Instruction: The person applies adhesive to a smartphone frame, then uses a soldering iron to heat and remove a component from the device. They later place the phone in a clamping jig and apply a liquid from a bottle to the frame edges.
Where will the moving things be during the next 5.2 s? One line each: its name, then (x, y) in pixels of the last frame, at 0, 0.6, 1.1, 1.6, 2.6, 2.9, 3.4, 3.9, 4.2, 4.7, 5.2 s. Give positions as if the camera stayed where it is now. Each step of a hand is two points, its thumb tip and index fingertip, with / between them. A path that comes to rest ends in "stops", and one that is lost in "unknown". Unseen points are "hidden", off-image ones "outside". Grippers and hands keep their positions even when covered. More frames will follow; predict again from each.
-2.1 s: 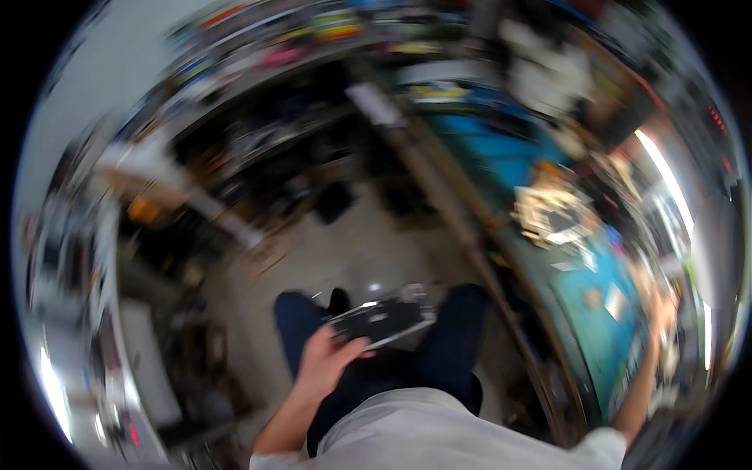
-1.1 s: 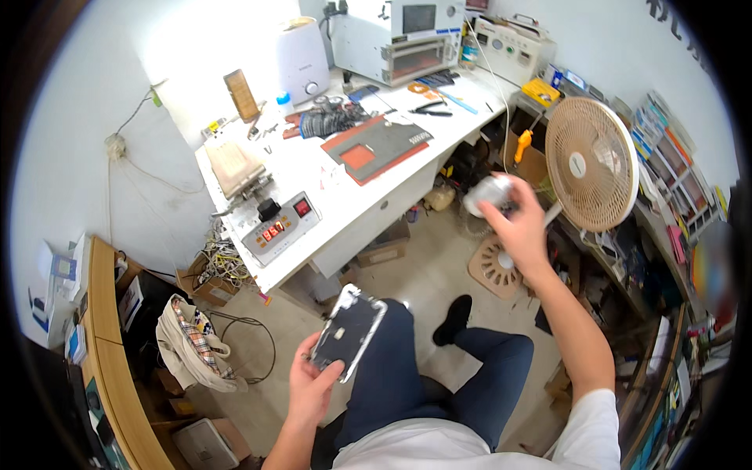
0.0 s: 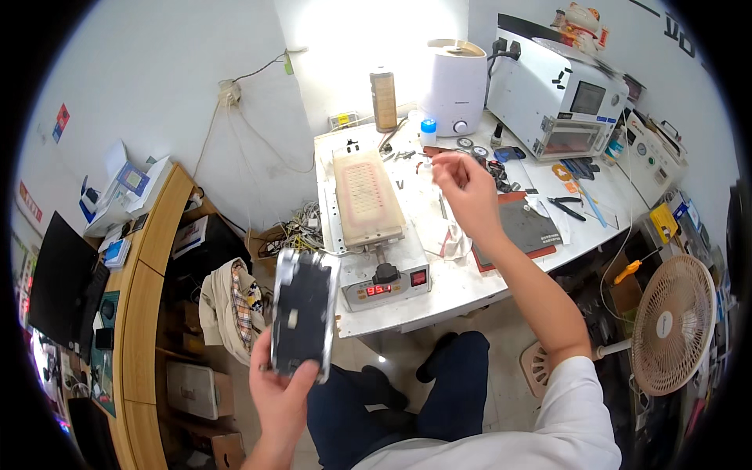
black smartphone screen assembly: (304, 314) (381, 174) (371, 186) stops
metal pry blade with blue and black handle: hidden (440, 155) (456, 184) (472, 215) hidden hidden (491, 224) stops
left hand: (316, 360)/(281, 319) (304, 205)/(291, 184) (310, 200)/(297, 176) (324, 223)/(321, 197) (301, 278)/(295, 257) (323, 344)/(312, 326) (326, 375)/(316, 359) (341, 398)/(340, 384) (329, 399)/(323, 378) (305, 367)/(316, 378) (334, 348)/(312, 331)
right hand: (431, 176)/(431, 171) (398, 160)/(404, 156) (386, 181)/(398, 169) (449, 215)/(433, 195) (430, 295)/(437, 263) (435, 278)/(450, 254) (522, 313)/(528, 299) (473, 445)/(477, 456) (465, 430)/(463, 439) (513, 358)/(513, 354) (494, 228)/(498, 218)

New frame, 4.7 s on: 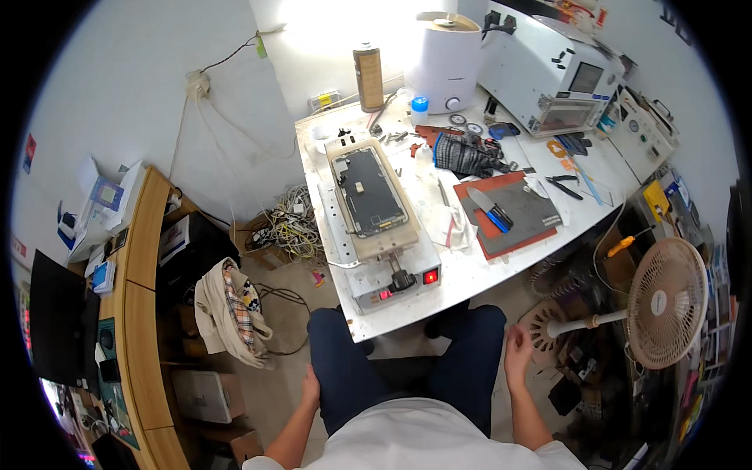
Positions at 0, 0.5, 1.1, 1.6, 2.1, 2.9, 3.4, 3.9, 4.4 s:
left hand: (309, 362)/(321, 370) (335, 342)/(311, 327) (309, 300)/(299, 291) (309, 296)/(301, 289) (311, 300)/(303, 290) (359, 271)/(349, 246) (355, 275)/(349, 253) stops
right hand: (512, 335)/(512, 330) (492, 213)/(495, 203) (488, 214)/(491, 203) (491, 213)/(494, 201) (420, 179)/(434, 143) (423, 176)/(429, 154) (488, 200)/(494, 178) (503, 232)/(506, 208) (453, 196)/(462, 161)

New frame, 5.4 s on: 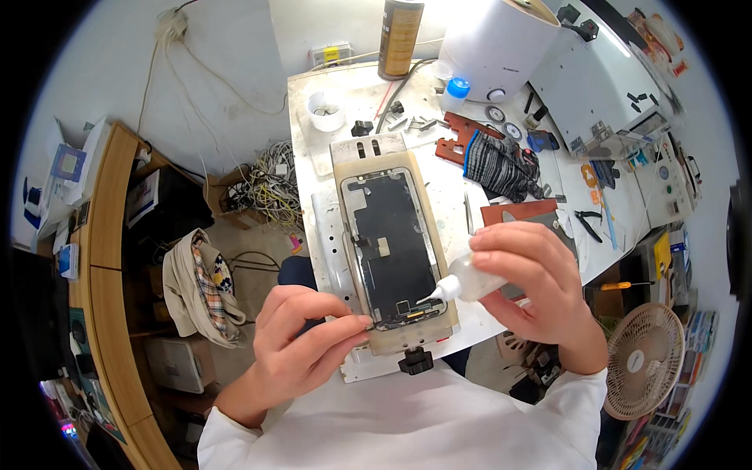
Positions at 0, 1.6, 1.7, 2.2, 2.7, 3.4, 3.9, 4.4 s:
small translucent squeeze bottle with needle tip: (475, 276) (442, 292) (444, 292) (445, 303) (502, 273) (457, 180) stops
metal pry blade with blue and black handle: hidden hidden hidden hidden (530, 271) (518, 249) (514, 243) (446, 311)
left hand: (359, 333)/(361, 321) (358, 332)/(361, 318) (359, 331)/(361, 318) (361, 328)/(362, 317) (355, 329)/(352, 310) (328, 322)/(315, 293) (359, 348)/(343, 313) (367, 347)/(363, 314)
right hand: (482, 287)/(474, 255) (466, 300)/(435, 276) (467, 300)/(436, 277) (461, 307)/(434, 290) (492, 288)/(489, 237) (454, 189)/(466, 164) (514, 242)/(521, 231) (457, 321)/(445, 290)

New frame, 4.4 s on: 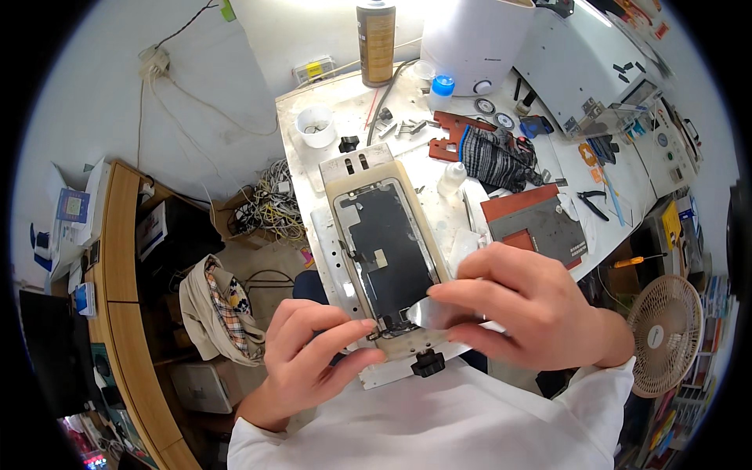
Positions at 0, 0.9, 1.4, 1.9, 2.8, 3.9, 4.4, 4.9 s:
metal pry blade with blue and black handle: (449, 314) (426, 312) (425, 312) (423, 310) (426, 308) (420, 301) (419, 306) (415, 305)
right hand: (461, 322)/(444, 295) (438, 333)/(423, 301) (436, 334)/(422, 301) (437, 332)/(419, 300) (440, 330)/(420, 298) (436, 312)/(421, 291) (432, 325)/(414, 302) (430, 312)/(418, 300)

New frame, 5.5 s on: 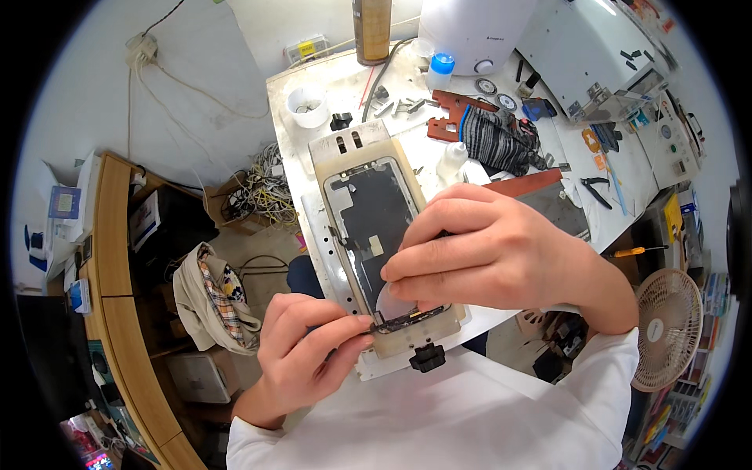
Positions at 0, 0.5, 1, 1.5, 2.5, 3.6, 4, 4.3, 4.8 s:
metal pry blade with blue and black handle: (410, 288) (408, 285) (408, 284) (410, 289) (431, 294) (414, 293) (433, 293) (436, 306) (474, 263)
left hand: (363, 336)/(364, 320) (368, 337)/(365, 316) (350, 332)/(361, 313) (344, 323)/(347, 310) (360, 323)/(356, 314) (359, 323)/(358, 314) (366, 323)/(358, 315) (368, 320)/(358, 317) (368, 317)/(357, 314)
right hand: (435, 294)/(419, 288) (428, 293)/(410, 285) (429, 289)/(414, 282) (428, 290)/(413, 283) (449, 295)/(433, 285) (429, 294)/(414, 287) (445, 295)/(434, 283) (456, 310)/(444, 295) (492, 272)/(481, 250)

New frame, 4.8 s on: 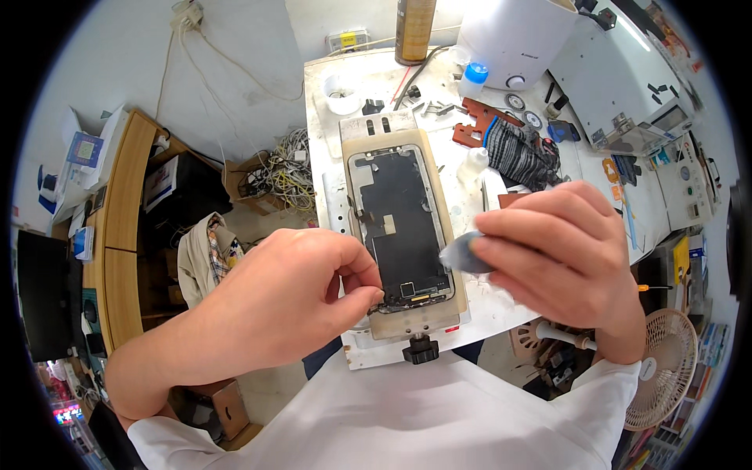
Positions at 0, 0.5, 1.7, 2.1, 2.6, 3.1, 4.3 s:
small translucent squeeze bottle with needle tip: (472, 164) (472, 164) (495, 169) (472, 251) (447, 265) (446, 266) (519, 157)
metal pry blade with blue and black handle: (484, 251) (530, 250) stops
right hand: (500, 270)/(492, 245) (521, 248)/(522, 233) (481, 188)/(486, 145) (474, 259)/(467, 229) (461, 266)/(428, 254) (470, 269)/(437, 251) (504, 178)/(509, 134)

